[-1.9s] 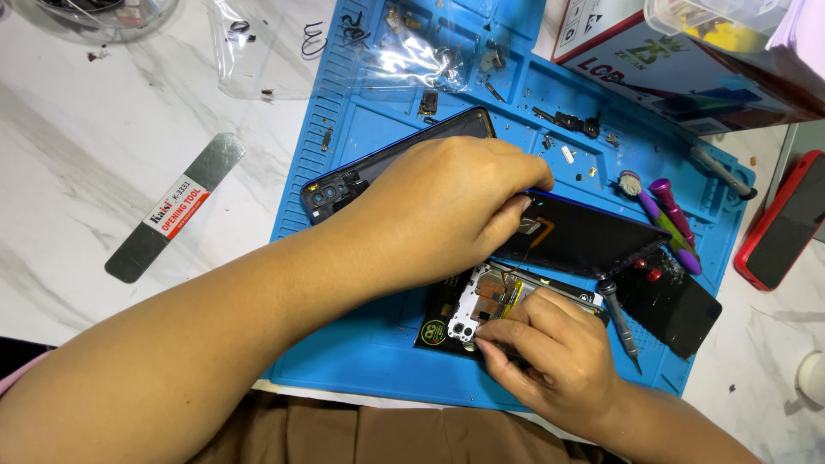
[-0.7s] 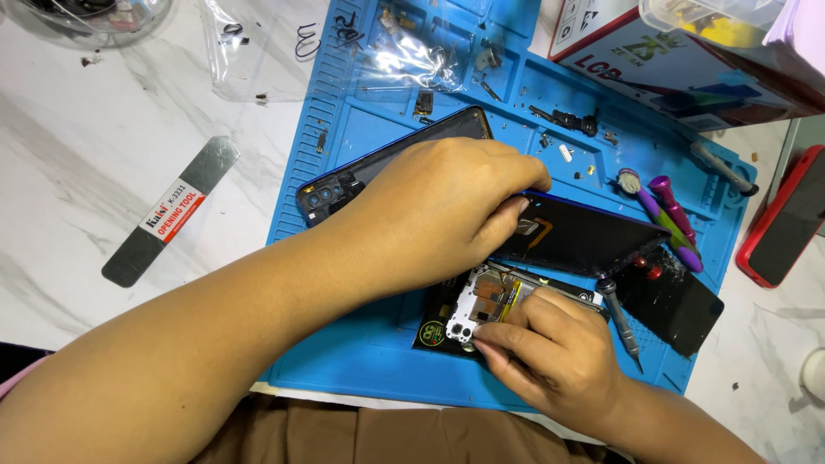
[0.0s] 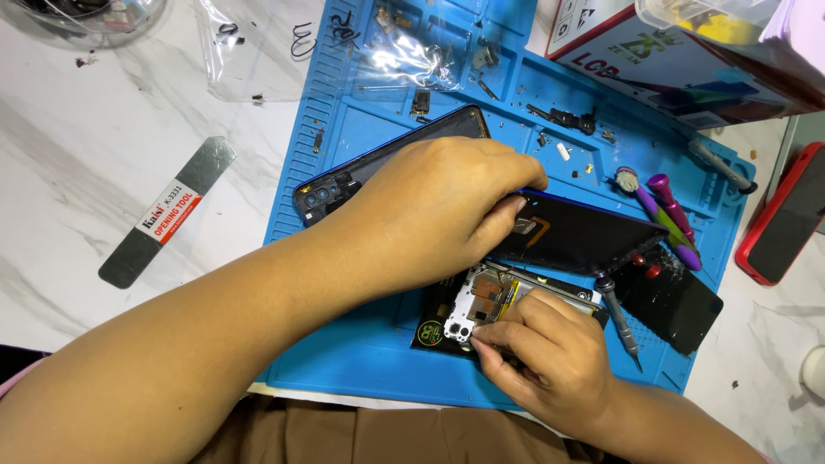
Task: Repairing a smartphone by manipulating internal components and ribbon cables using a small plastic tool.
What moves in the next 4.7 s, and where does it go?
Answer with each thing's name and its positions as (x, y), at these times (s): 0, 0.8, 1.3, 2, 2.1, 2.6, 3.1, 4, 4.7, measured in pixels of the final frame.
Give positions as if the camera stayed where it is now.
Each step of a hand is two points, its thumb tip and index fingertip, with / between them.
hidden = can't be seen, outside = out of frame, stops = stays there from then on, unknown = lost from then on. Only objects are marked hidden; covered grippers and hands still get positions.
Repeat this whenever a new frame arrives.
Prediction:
right hand: (474, 337)/(479, 334) (480, 337)/(484, 333) (480, 334)/(484, 336) (479, 342)/(483, 329) (480, 341)/(482, 333) (495, 321)/(496, 318) (497, 321)/(495, 316) (526, 337)/(509, 347) (511, 327)/(509, 335)

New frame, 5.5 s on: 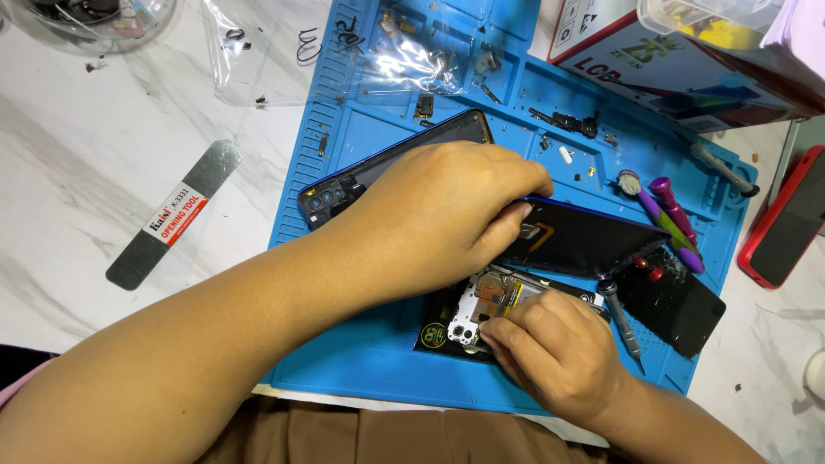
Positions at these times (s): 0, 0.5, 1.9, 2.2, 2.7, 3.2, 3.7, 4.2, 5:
right hand: (484, 330)/(494, 322) (487, 336)/(483, 326) (485, 333)/(487, 330) (492, 325)/(490, 321) (489, 330)/(484, 321) (484, 339)/(484, 318) (478, 336)/(482, 327) (495, 327)/(485, 323) (482, 340)/(479, 329)

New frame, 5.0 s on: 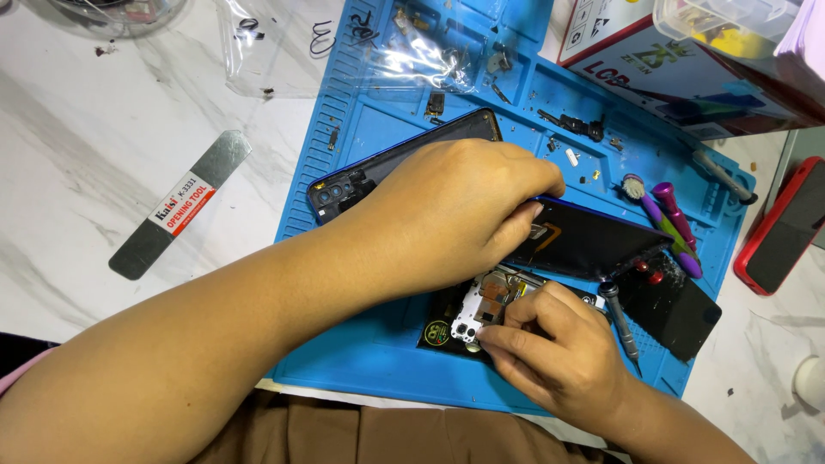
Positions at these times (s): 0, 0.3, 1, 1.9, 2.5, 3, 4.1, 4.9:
left hand: (532, 211)/(550, 198) (531, 211)/(549, 198) (531, 213)/(548, 200) (530, 211)/(545, 201) (530, 214)/(539, 202) (530, 212)/(533, 205) (529, 211)/(525, 210) (528, 211)/(522, 209)

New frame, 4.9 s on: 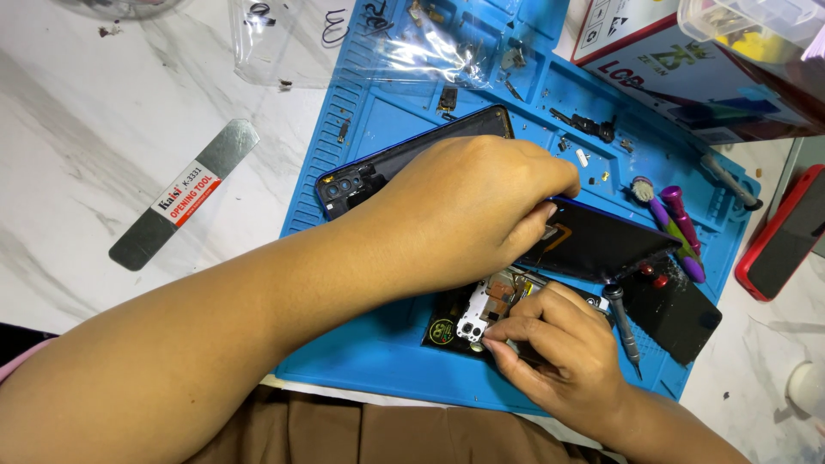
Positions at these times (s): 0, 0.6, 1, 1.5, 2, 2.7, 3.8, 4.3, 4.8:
blue-edged black phone back cover: (589, 240) (590, 241) (591, 242) (589, 241) (590, 241) (589, 242) (622, 246) stops
left hand: (543, 210)/(536, 208) (544, 213)/(542, 208) (546, 214)/(537, 210) (543, 213)/(539, 209) (544, 213)/(540, 209) (543, 213)/(540, 209) (570, 205)/(583, 190) (578, 198)/(604, 188) (570, 199)/(592, 190)
right hand: (490, 336)/(490, 334) (488, 336)/(488, 330) (488, 338)/(487, 329) (485, 337)/(489, 334) (487, 337)/(488, 331) (500, 333)/(500, 327) outside unknown

